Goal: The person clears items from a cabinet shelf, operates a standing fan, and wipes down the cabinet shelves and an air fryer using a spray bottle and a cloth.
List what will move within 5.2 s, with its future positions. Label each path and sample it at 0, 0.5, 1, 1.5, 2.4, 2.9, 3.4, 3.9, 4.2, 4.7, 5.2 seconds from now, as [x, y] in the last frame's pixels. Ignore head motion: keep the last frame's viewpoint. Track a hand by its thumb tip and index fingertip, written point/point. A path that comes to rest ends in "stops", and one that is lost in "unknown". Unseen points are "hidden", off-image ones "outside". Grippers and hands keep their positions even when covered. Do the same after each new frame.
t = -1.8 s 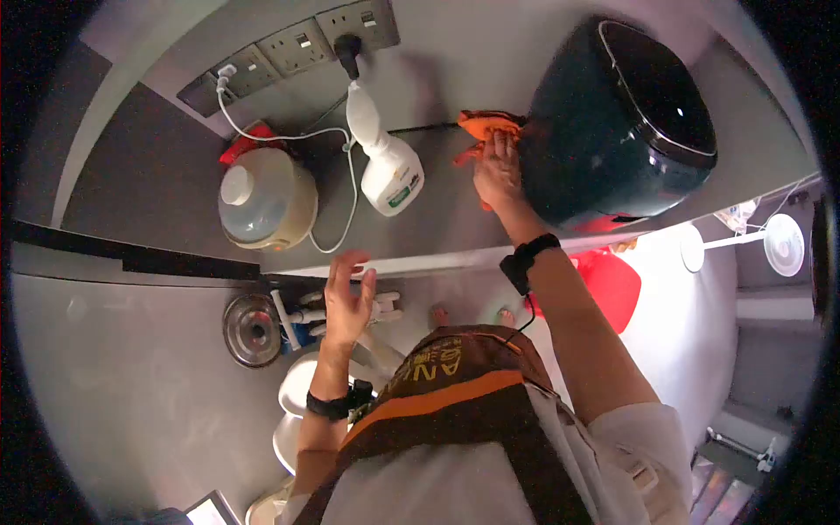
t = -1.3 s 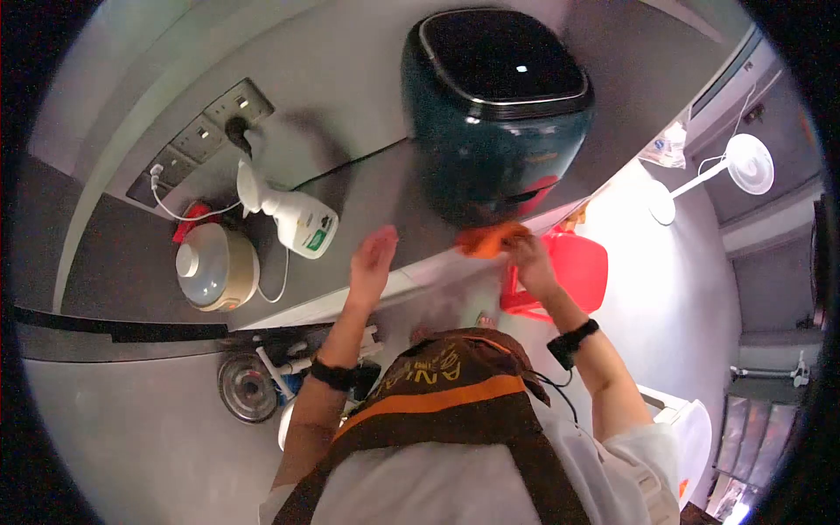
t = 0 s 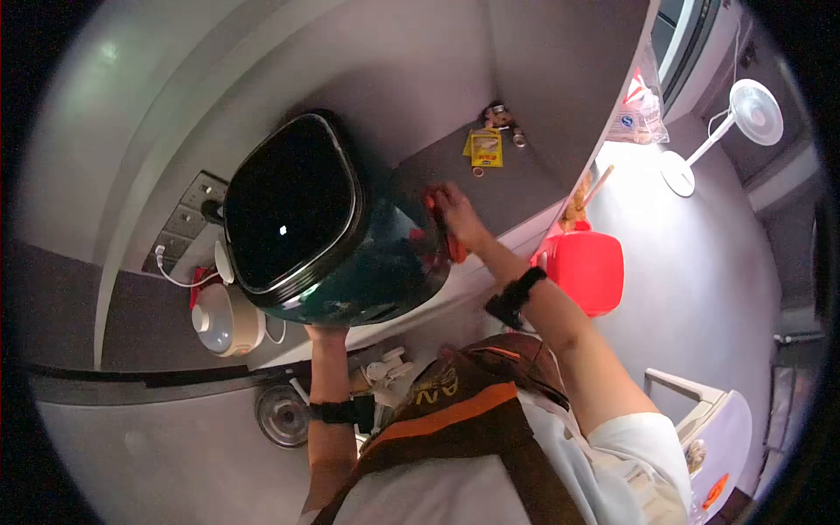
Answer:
orange cloth: [453, 239] [469, 197] stops
yellow sachets: [484, 147] [480, 150] [489, 144] [489, 255] [486, 277] [484, 291] [482, 296] [486, 294] [490, 292] [576, 375] [681, 474]
bunch of small metal parts: [501, 121] [501, 121] [501, 121] [501, 121] [509, 147] [503, 114] [493, 128] [485, 144] [495, 147] [628, 428] outside
left hand: [305, 289]/[322, 269] [360, 348]/[364, 340] [479, 326]/[476, 310] [484, 266]/[481, 254] [482, 289]/[482, 277] [478, 301]/[479, 289] [478, 308]/[477, 295] [480, 304]/[482, 292] [481, 304]/[480, 290] [557, 362]/[567, 352] [678, 468]/[683, 463]
right hand: [437, 188]/[429, 185] [481, 152]/[485, 126] [486, 155]/[489, 132] [487, 168]/[483, 140] [503, 160]/[504, 155] [497, 127]/[501, 120] [489, 130]/[492, 118] [486, 149]/[489, 145] [486, 157]/[494, 155] [612, 416]/[612, 412] outside

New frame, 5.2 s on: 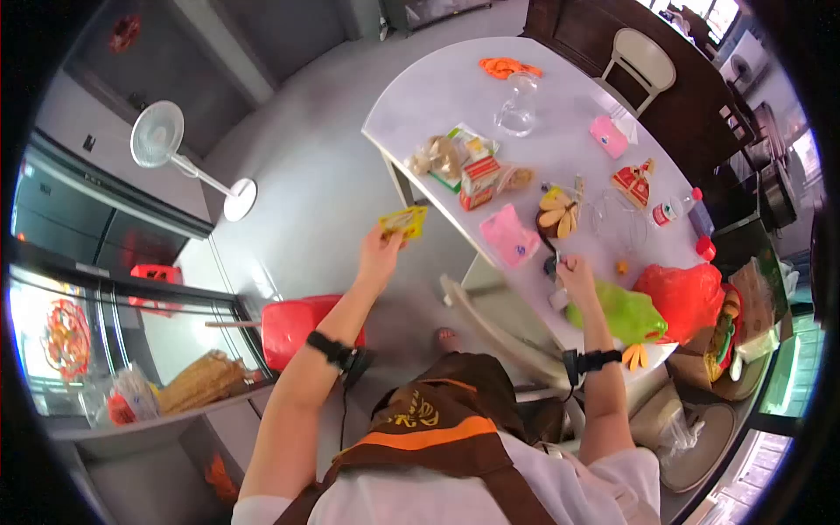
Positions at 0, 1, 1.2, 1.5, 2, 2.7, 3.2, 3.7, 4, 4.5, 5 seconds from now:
orange cloth: [220, 478] [220, 478] [220, 478] [220, 478] [220, 478] [216, 481] [207, 434] [199, 485] [218, 495] stops
white spray bottle: hidden outside outside outside outside outside [238, 502] outside outside outside outside
left hand: [399, 229]/[399, 218] [344, 365]/[340, 357] unknown
right hand: [558, 263]/[561, 270] [553, 187]/[563, 173] unknown

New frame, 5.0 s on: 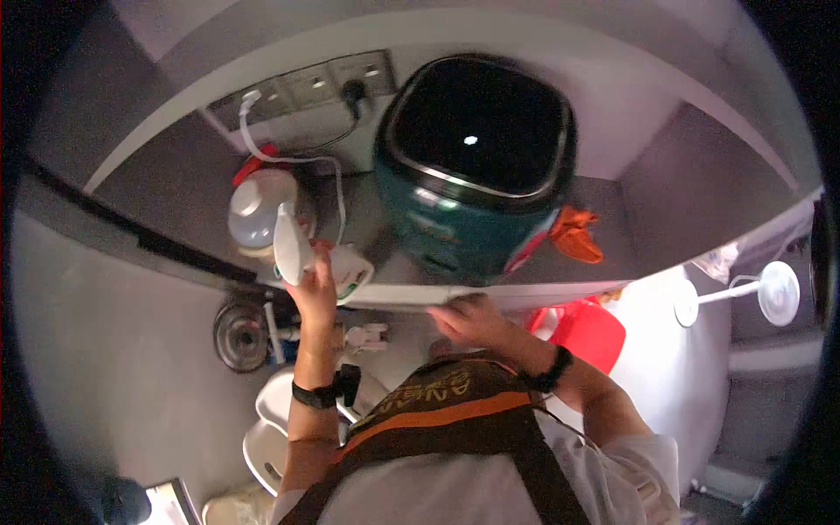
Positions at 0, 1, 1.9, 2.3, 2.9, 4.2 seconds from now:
orange cloth: [575, 234] [524, 221] [591, 204] [586, 201] [581, 203] [568, 227]
dark green air fryer: [472, 168] [449, 189] [446, 213] [451, 175] [442, 171] [440, 200]
white spray bottle: [323, 262] [358, 193] stops
left hand: [321, 249]/[301, 230] [501, 261]/[380, 212] [478, 259]/[369, 217] [487, 257]/[371, 212] [483, 258]/[370, 210] [475, 262]/[368, 219]
right hand: [446, 314]/[436, 297] [528, 221]/[537, 204] [592, 198]/[580, 189] [587, 213]/[579, 197] [553, 200]/[554, 178] [534, 223]/[532, 203]

